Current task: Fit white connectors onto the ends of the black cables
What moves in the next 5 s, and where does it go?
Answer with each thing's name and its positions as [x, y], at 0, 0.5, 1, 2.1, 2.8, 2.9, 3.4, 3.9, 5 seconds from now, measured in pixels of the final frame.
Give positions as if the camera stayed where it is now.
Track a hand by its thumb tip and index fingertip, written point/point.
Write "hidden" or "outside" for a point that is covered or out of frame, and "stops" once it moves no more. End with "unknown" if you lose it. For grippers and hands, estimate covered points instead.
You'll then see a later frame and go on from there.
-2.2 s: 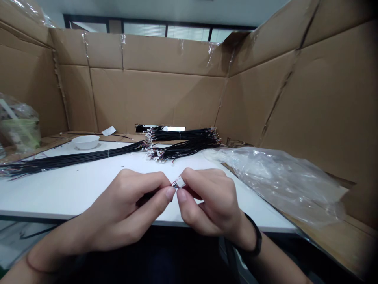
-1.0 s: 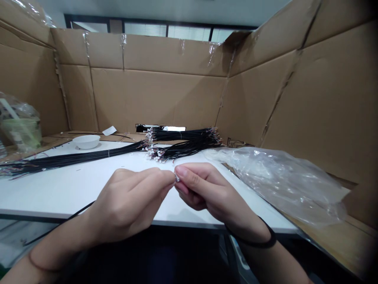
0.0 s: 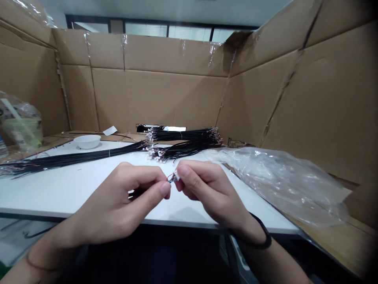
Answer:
small white connector: [176, 176] [177, 177] [175, 182] [177, 184] [177, 184] [177, 184] [178, 187] [176, 194] [172, 194]
black cable with colored wire ends: [169, 180] [170, 182] [172, 189] [172, 194] [170, 191] [170, 191] [171, 194] [170, 200] [166, 200]
left hand: [166, 182]/[162, 205] [167, 186]/[163, 202] [166, 193]/[160, 208] [167, 201]/[155, 220] [166, 197]/[161, 211] [165, 198]/[161, 213] [165, 199]/[149, 220] [172, 204]/[152, 229] [176, 207]/[153, 229]
right hand: [178, 165]/[186, 195] [179, 181]/[191, 201] [179, 183]/[192, 202] [183, 188]/[197, 204] [175, 192]/[194, 206] [172, 193]/[192, 206] [170, 194]/[192, 209] [173, 203]/[184, 211] [172, 199]/[180, 212]

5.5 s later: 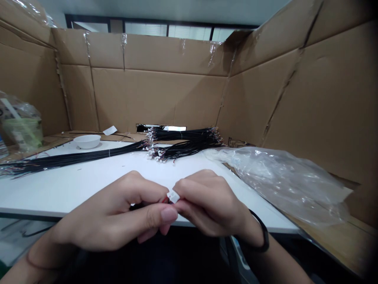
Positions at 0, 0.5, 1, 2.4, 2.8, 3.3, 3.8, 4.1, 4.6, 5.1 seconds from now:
small white connector: [174, 196] [175, 208] [174, 209] [175, 212] [175, 210] [174, 213] [173, 196] [174, 191] [175, 193] [176, 197]
black cable with colored wire ends: [167, 201] [168, 211] [167, 211] [167, 214] [168, 214] [166, 215] [167, 199] hidden hidden hidden
left hand: [176, 209]/[158, 242] [180, 227]/[165, 255] [179, 228]/[165, 256] [182, 225]/[165, 257] [180, 228]/[163, 259] [183, 228]/[158, 252] [175, 206]/[167, 247] [173, 197]/[170, 233] [173, 198]/[168, 237] [177, 204]/[160, 243]
right hand: [167, 205]/[185, 216] [172, 223]/[196, 231] [175, 223]/[187, 233] [172, 228]/[175, 240] [173, 228]/[174, 242] [174, 226]/[180, 237] [168, 209]/[187, 232] [168, 202]/[168, 228] [167, 204]/[172, 232] [169, 209]/[175, 235]

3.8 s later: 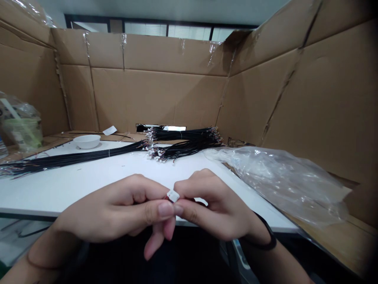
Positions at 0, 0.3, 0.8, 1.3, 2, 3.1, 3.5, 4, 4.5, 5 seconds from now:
small white connector: [173, 196] [173, 191] [174, 193] [176, 196] [176, 200] [176, 205] [176, 205] [177, 208] stops
left hand: [175, 206]/[166, 246] [173, 196]/[170, 232] [173, 197]/[168, 237] [177, 204]/[160, 242] [178, 204]/[160, 247] [180, 213]/[161, 253] [178, 212]/[159, 255] [181, 216]/[163, 262] [180, 221]/[162, 258] [179, 217]/[165, 251]
right hand: [168, 209]/[187, 231] [167, 201]/[167, 227] [167, 203]/[171, 231] [168, 208]/[174, 234] [168, 213]/[165, 240] [167, 223]/[165, 256] [163, 228]/[162, 255] [167, 229]/[164, 255] [174, 227]/[167, 254] [173, 223]/[165, 253]

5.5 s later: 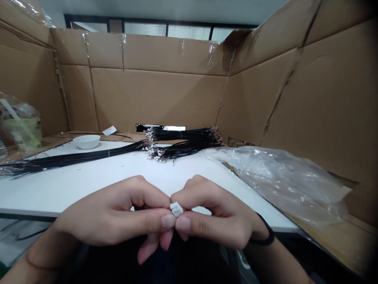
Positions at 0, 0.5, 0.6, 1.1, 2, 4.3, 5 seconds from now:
small white connector: [177, 209] [176, 209] [175, 209] [175, 209] [171, 195] hidden hidden
black cable with colored wire ends: hidden hidden hidden hidden [162, 202] hidden [177, 126]
left hand: [176, 218]/[166, 250] [177, 216]/[168, 254] [176, 216]/[169, 252] [177, 217]/[170, 250] [174, 232]/[170, 237] unknown
right hand: [172, 223]/[167, 257] [172, 223]/[176, 263] [171, 222]/[178, 262] [171, 223]/[177, 262] [176, 233]/[175, 228] [186, 157]/[192, 180] [199, 144]/[193, 168]

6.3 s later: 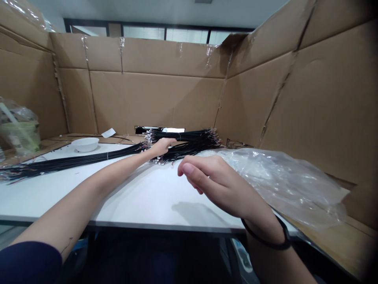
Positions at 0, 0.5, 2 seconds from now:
left hand: [178, 146]/[178, 142] [178, 148]/[178, 144] [99, 228]/[132, 202]
right hand: [179, 162]/[183, 183] [176, 164]/[185, 185] [190, 240]/[170, 201]

